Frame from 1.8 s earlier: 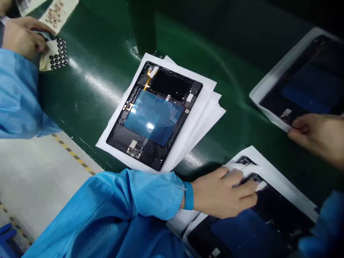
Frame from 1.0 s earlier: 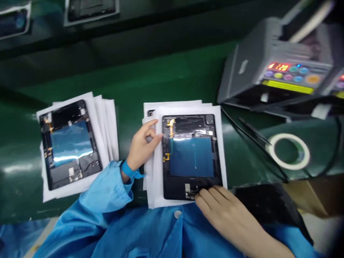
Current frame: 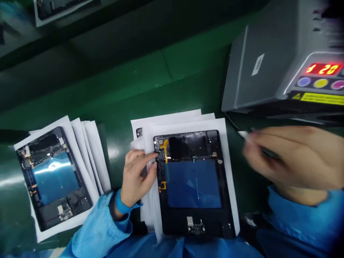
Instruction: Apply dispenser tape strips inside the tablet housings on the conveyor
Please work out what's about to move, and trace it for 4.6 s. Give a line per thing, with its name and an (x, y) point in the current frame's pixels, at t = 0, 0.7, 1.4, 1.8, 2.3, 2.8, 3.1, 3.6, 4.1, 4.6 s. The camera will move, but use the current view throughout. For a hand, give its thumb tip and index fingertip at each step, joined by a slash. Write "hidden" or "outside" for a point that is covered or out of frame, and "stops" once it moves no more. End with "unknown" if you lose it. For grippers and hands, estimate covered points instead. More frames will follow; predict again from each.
small white tape strip: (243, 134) (217, 147) (224, 150) (224, 151) (220, 154) (219, 158) (221, 160) (220, 160) (217, 165) (214, 169)
left hand: (153, 163)/(158, 157) (205, 174)/(210, 167) (222, 158)/(210, 154) (218, 152)/(211, 153) (216, 151)/(208, 154) (215, 150)/(209, 152) (216, 151)/(210, 152) (218, 150)/(213, 150) (217, 153)/(210, 153) (213, 153)/(206, 155)
right hand: (243, 145)/(242, 138) (223, 149)/(219, 141) (229, 148)/(226, 144) (230, 151)/(226, 145) (226, 153)/(222, 146) (224, 156)/(219, 144) (224, 158)/(221, 145) (224, 158)/(220, 145) (219, 163)/(218, 148) (217, 167)/(215, 152)

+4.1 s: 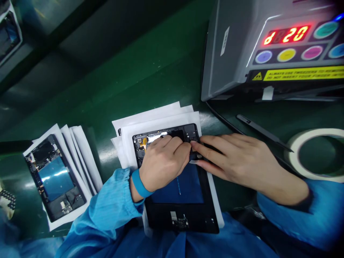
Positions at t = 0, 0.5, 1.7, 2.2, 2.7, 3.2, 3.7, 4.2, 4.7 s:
small white tape strip: (193, 162) (192, 165) (193, 142) (191, 142) (191, 144) (192, 145) (192, 145) (192, 145) hidden
small white tape strip: hidden hidden hidden hidden hidden outside outside (220, 131) (132, 150)
left hand: (191, 150)/(188, 149) (187, 150)/(184, 152) (187, 149)/(185, 150) (187, 150)/(185, 151) (187, 150)/(184, 152) (188, 144)/(183, 148) (187, 142)/(182, 146) (141, 176)/(136, 161) (148, 177)/(143, 155)
right hand: (197, 160)/(194, 144) (195, 163)/(192, 149) (198, 144)/(195, 137) (195, 144)/(194, 142) (194, 152)/(194, 148) (260, 165)/(279, 149) outside unknown

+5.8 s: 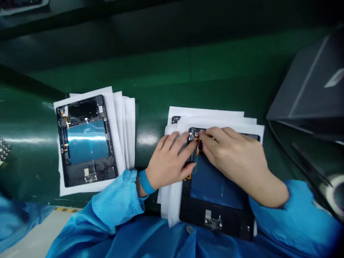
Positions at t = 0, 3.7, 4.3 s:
black tablet housing with blue film on a white sheet: hidden (216, 168) (205, 162)
small white tape strip: (202, 133) (62, 111) (62, 111)
left hand: (195, 165)/(196, 142) (184, 192)/(187, 180) (170, 161)/(172, 158)
right hand: (207, 140)/(203, 136) (218, 184)/(219, 172) (232, 150)/(232, 150)

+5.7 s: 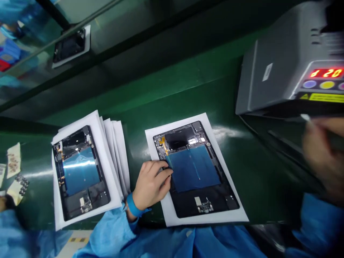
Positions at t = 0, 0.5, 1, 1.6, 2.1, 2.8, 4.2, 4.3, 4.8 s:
small white tape strip: hidden (203, 137) (204, 135) (210, 140) (210, 140) (211, 140) (206, 146) stops
left hand: (168, 175)/(173, 173) (167, 180)/(171, 175) (173, 173)/(175, 171) (201, 143)/(200, 145) (203, 141)/(200, 143) (205, 140)/(204, 142) (199, 147)/(200, 141) (199, 147)/(199, 141) (201, 141)/(198, 144)

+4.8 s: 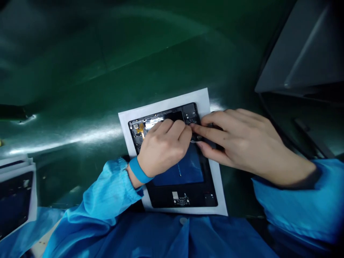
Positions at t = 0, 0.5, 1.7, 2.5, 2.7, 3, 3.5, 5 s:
small white tape strip: (195, 142) (191, 147) (193, 124) (188, 129) (188, 124) (189, 121) stops
left hand: (189, 131)/(185, 133) (186, 140)/(187, 131) (185, 142)/(186, 133) (181, 144)/(184, 136) (183, 143)/(184, 132) (186, 133)/(188, 120) (190, 130)/(193, 120) (142, 156)/(144, 134)
right hand: (198, 140)/(195, 128) (197, 145)/(193, 129) (203, 127)/(195, 118) (196, 134)/(196, 135) (196, 136)/(188, 125) (287, 151)/(301, 129) unknown

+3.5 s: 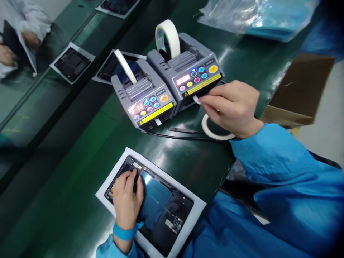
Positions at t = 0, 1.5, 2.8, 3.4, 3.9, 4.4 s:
black tablet housing with blue film on a white sheet: (150, 203) (150, 203) (150, 203) (150, 203) (150, 203) (153, 212)
small white tape strip: (197, 100) (121, 195) (125, 193) stops
left hand: (139, 176)/(138, 170) (131, 217)/(125, 198) (131, 218)/(126, 202) (130, 219)/(124, 203) (127, 232)/(122, 221) (128, 228)/(131, 226)
right hand: (202, 106)/(201, 104) (123, 196)/(120, 196) (129, 198)/(119, 197) (128, 201)/(122, 199) (143, 194)/(137, 192) (152, 184)/(145, 180)

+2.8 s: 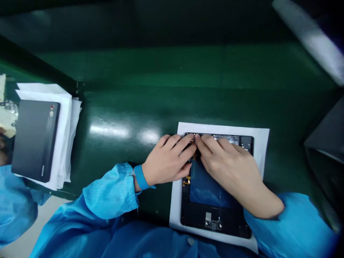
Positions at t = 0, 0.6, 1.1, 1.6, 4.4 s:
black tablet housing with blue film on a white sheet: (217, 184) (217, 184) (217, 184) (224, 189) (140, 138)
left hand: (190, 162)/(195, 146) (189, 162)/(194, 145) (180, 167)/(182, 155) (176, 163)/(176, 163) (266, 158)/(246, 141)
right hand: (206, 149)/(198, 137) (205, 150)/(197, 141) (247, 172)/(238, 162) (253, 173)/(246, 160) (261, 155)/(252, 145)

